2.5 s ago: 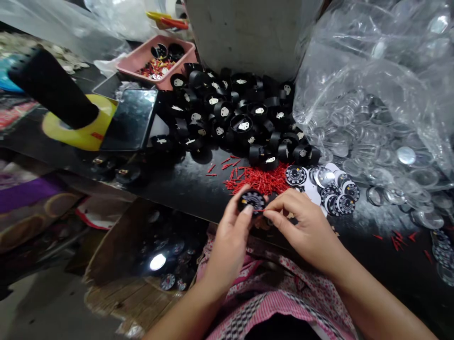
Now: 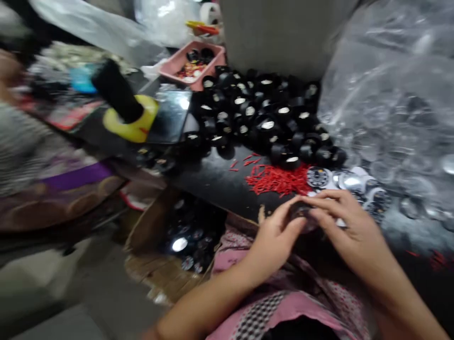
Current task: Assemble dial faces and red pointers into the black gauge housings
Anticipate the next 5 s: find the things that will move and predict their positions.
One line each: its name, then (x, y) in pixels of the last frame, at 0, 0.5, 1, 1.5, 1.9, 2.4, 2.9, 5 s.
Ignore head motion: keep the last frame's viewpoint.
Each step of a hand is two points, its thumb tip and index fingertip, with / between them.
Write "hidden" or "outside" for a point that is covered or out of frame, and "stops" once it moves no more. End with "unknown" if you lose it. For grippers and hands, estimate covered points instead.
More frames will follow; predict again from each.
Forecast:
black gauge housing with dial: (301, 215) (242, 239) hidden hidden hidden hidden hidden hidden
black gauge housing: (279, 153) (279, 153) (274, 151) (292, 202) (291, 210) (289, 208) (281, 202) hidden
printed dial face: hidden hidden hidden hidden hidden (338, 200) (325, 205) hidden
clear round lens: (302, 214) (243, 240) hidden hidden hidden hidden hidden hidden
left hand: (306, 218)/(309, 198) (244, 241)/(248, 222) (279, 151)/(273, 146) (279, 198)/(285, 186) (287, 205)/(291, 199) (290, 215)/(284, 195) (277, 195)/(281, 192) unknown
right hand: (312, 210)/(302, 203) (297, 204)/(290, 207) (296, 217)/(290, 222) (301, 214)/(290, 197) (330, 206)/(335, 191) (343, 201)/(336, 200) (330, 204)/(328, 190) unknown

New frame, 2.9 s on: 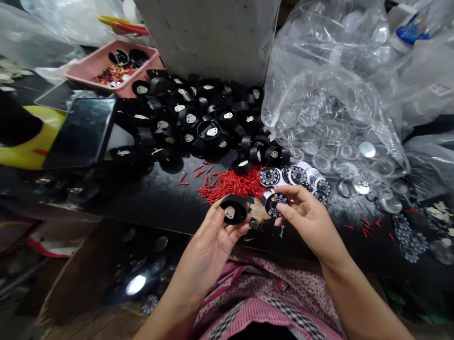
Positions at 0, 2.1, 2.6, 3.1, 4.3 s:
black gauge housing: (233, 211) hidden hidden (252, 231) (262, 209)
printed dial face: (276, 205) hidden hidden (253, 231) (264, 209)

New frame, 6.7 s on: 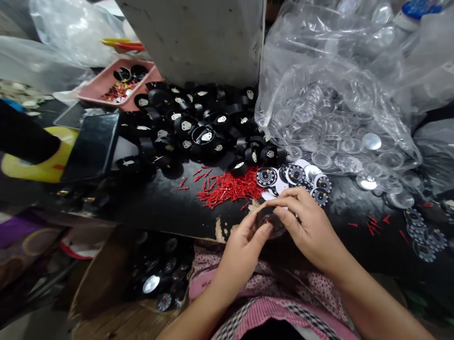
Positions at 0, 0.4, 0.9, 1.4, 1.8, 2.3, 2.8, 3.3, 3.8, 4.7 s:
black gauge housing: (270, 222) (254, 230) hidden hidden hidden hidden hidden hidden hidden hidden
black gauge housing: (238, 166) (238, 166) (238, 166) (240, 201) (246, 227) (252, 216) (256, 208) (258, 211) (255, 234) (232, 216)
printed dial face: (270, 222) (255, 231) hidden hidden hidden hidden hidden hidden hidden hidden
printed dial face: hidden hidden hidden (293, 174) (298, 176) (281, 188) (257, 206) (258, 211) (254, 234) (227, 216)
clear round lens: (271, 220) (255, 230) hidden hidden hidden hidden hidden hidden hidden hidden
left hand: (272, 222)/(273, 203) (260, 228)/(262, 210) (202, 211)/(195, 188) (237, 202)/(228, 179) (241, 221)/(244, 206) (231, 198)/(255, 196) (251, 207)/(255, 192) (255, 211)/(261, 197) (258, 237)/(261, 219) (229, 215)/(231, 200)
right hand: (274, 209)/(267, 209) (256, 201)/(259, 221) (241, 230)/(241, 237) (259, 219)/(249, 204) (294, 178)/(295, 165) (289, 183)/(283, 183) (268, 200)/(268, 203) (265, 203)/(271, 210) (264, 228)/(260, 221) (251, 211)/(254, 217)

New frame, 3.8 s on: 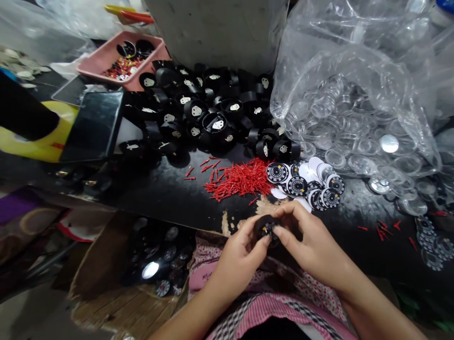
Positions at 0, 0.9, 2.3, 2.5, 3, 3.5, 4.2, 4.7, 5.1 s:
black gauge housing: (267, 230) (243, 210) (259, 208) (266, 210) (258, 219) (273, 209) (264, 231) hidden hidden
black gauge housing: (282, 149) (282, 149) (282, 149) (282, 149) (282, 149) (282, 149) (282, 149) (301, 149) (283, 210)
printed dial face: (269, 230) (242, 210) (261, 207) (267, 210) (260, 218) (275, 210) hidden hidden hidden
clear round lens: hidden hidden hidden hidden (385, 182) (274, 208) (265, 231) hidden hidden
left hand: (270, 234)/(272, 216) (242, 208)/(243, 194) (261, 213)/(261, 196) (258, 212)/(259, 201) (260, 209)/(258, 207) (267, 206)/(273, 195) (269, 235)/(270, 212) (174, 246)/(178, 229) (263, 208)/(275, 199)
right hand: (277, 225)/(273, 218) (263, 207)/(266, 212) (269, 209)/(266, 214) (268, 208)/(266, 215) (382, 178)/(382, 166) (288, 209)/(274, 191) (270, 199)/(273, 220) (307, 145)/(305, 130) (292, 199)/(290, 192)

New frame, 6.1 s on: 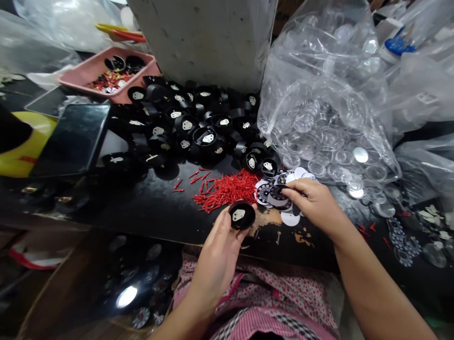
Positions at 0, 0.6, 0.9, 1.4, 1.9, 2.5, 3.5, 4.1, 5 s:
black gauge housing: (241, 216) (244, 214) (254, 212) (257, 231) (223, 227) (218, 221) (244, 218) (241, 224) (247, 219)
printed dial face: (279, 191) (272, 208) (258, 212) (257, 231) (222, 228) (215, 222) (245, 218) (247, 219) (249, 220)
left hand: (228, 210)/(242, 204) (230, 211)/(243, 203) (249, 217)/(253, 202) (259, 234)/(260, 219) (222, 227)/(222, 222) (218, 221)/(222, 211) (246, 222)/(245, 206) (244, 230)/(244, 212) (239, 222)/(238, 208)
right hand: (284, 190)/(284, 195) (276, 204)/(272, 198) (263, 210)/(256, 203) (265, 228)/(258, 218) (250, 208)/(253, 210) (240, 213)/(245, 216) (251, 222)/(252, 230) (251, 227)/(259, 243) (268, 198)/(266, 205)

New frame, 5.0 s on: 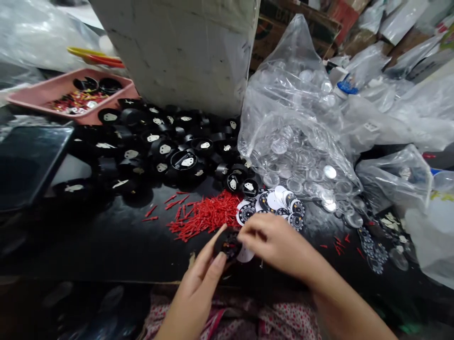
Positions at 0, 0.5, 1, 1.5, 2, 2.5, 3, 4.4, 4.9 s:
black gauge housing: (228, 246) (250, 228) (229, 233) (240, 255) hidden hidden hidden hidden hidden
printed dial face: (229, 246) (251, 228) (229, 233) (240, 256) hidden hidden hidden hidden hidden
printed dial face: hidden hidden hidden hidden hidden hidden hidden (273, 212) (256, 236)
red pointer: (229, 246) (250, 228) (228, 234) hidden hidden hidden hidden hidden hidden
clear round lens: hidden (285, 177) (271, 202) (240, 254) hidden hidden hidden hidden hidden
left hand: (218, 251)/(217, 234) (242, 226)/(250, 217) (218, 231)/(234, 226) (244, 257)/(245, 228) outside/(93, 312) (152, 149)/(148, 142) (162, 175)/(155, 161) (211, 243)/(229, 236) (215, 240)/(227, 227)
right hand: (248, 221)/(246, 229) (281, 178)/(280, 175) (274, 200)/(268, 194) (241, 222)/(242, 243) (264, 239)/(265, 246) (275, 240)/(274, 247) (264, 225)/(260, 208) (278, 211)/(276, 214) (255, 231)/(252, 225)

